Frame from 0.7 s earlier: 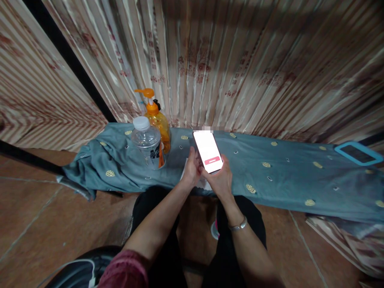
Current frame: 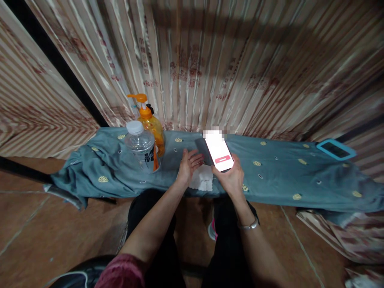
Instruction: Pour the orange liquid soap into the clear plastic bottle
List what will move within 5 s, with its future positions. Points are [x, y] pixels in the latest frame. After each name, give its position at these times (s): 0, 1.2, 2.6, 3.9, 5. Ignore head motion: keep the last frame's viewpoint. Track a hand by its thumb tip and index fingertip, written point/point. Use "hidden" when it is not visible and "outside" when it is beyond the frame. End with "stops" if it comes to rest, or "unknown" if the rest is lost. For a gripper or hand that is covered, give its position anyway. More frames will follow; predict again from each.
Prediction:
smartphone: [218, 150] [311, 170] [307, 170] stops
left hand: [184, 149]/[198, 151] [187, 147]/[199, 151] [199, 152]/[202, 154] [153, 143]/[110, 129] [155, 151]/[138, 136]
right hand: [214, 166]/[230, 154] [296, 179]/[321, 186] unknown

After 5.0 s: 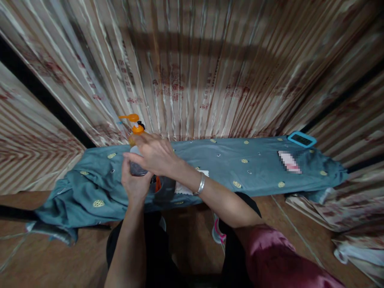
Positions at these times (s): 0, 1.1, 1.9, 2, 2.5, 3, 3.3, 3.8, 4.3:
white bottle cap: [136, 151] [136, 154] [133, 154] [135, 154] [134, 154] [134, 154] [134, 154] [134, 154] [140, 139]
right hand: [124, 151]/[134, 140] [122, 161]/[145, 151] [130, 161]/[141, 152] [136, 160]/[139, 154] [137, 163]/[130, 151] [131, 164]/[130, 148] [136, 163]/[133, 153] [136, 164]/[129, 151] [136, 147]/[140, 143]

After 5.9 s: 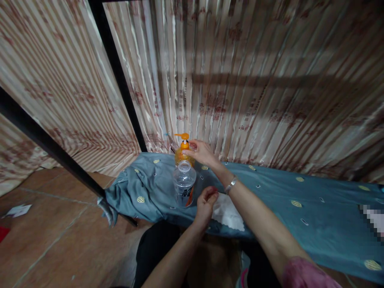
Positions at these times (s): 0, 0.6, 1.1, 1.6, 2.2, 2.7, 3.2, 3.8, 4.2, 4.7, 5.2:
orange soap bottle: [184, 156] [211, 165] [221, 170] [220, 170] [220, 170] [229, 176] [228, 186] stops
orange pump head with tube: [185, 141] [223, 138] [230, 151] [231, 150] [232, 151] [242, 152] [238, 162] [242, 162] stops
left hand: [219, 194]/[215, 189] [221, 192]/[219, 186] [230, 177]/[214, 160] [231, 174]/[221, 164] [231, 174]/[222, 164] [240, 181]/[229, 167] [237, 191]/[228, 177] [239, 193]/[229, 177] stops
right hand: [183, 152]/[187, 144] [216, 149]/[216, 146] [224, 161]/[228, 156] [227, 158]/[228, 155] [228, 158]/[229, 156] [235, 160]/[238, 155] [233, 172]/[234, 160] [234, 171]/[238, 161] [235, 171]/[237, 163] [239, 172]/[237, 165] [239, 174]/[236, 164]

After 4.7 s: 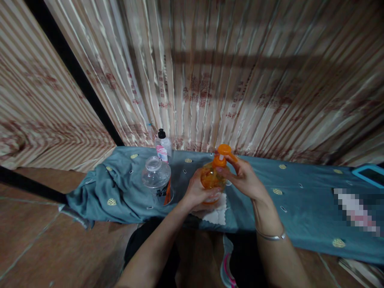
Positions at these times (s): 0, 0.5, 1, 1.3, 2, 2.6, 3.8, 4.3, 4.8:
orange pump head with tube: [222, 155] [222, 155] [222, 155] [223, 155] [223, 156] [225, 154] hidden hidden [280, 197]
left hand: [220, 189]/[210, 170] [220, 190]/[211, 171] [220, 189]/[211, 171] [220, 190]/[211, 172] [220, 189]/[211, 171] [221, 189]/[211, 171] [220, 189]/[211, 173] [220, 190]/[211, 167] [221, 194]/[205, 164]

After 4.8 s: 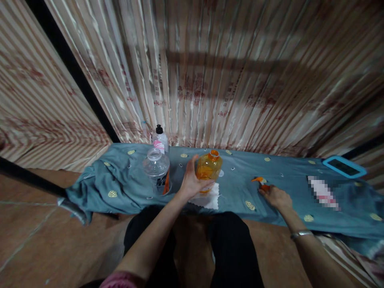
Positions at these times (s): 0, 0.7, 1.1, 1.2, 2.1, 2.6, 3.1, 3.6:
clear plastic bottle with orange and black label: [158, 172] [157, 173] [159, 177] [160, 179] [234, 209] [244, 204] [243, 210] [243, 213]
left hand: [213, 181]/[199, 156] [168, 177]/[137, 159] [170, 180]/[152, 164] [173, 183]/[155, 166] [206, 176]/[196, 145] [218, 175]/[208, 151] [218, 177]/[208, 158] [218, 177]/[210, 157]
right hand: [260, 188]/[268, 192] [211, 205]/[211, 195] [193, 221]/[190, 215] [195, 221]/[192, 214] [266, 243]/[242, 219] [270, 229]/[251, 214] [270, 235]/[250, 220] [273, 242]/[255, 225]

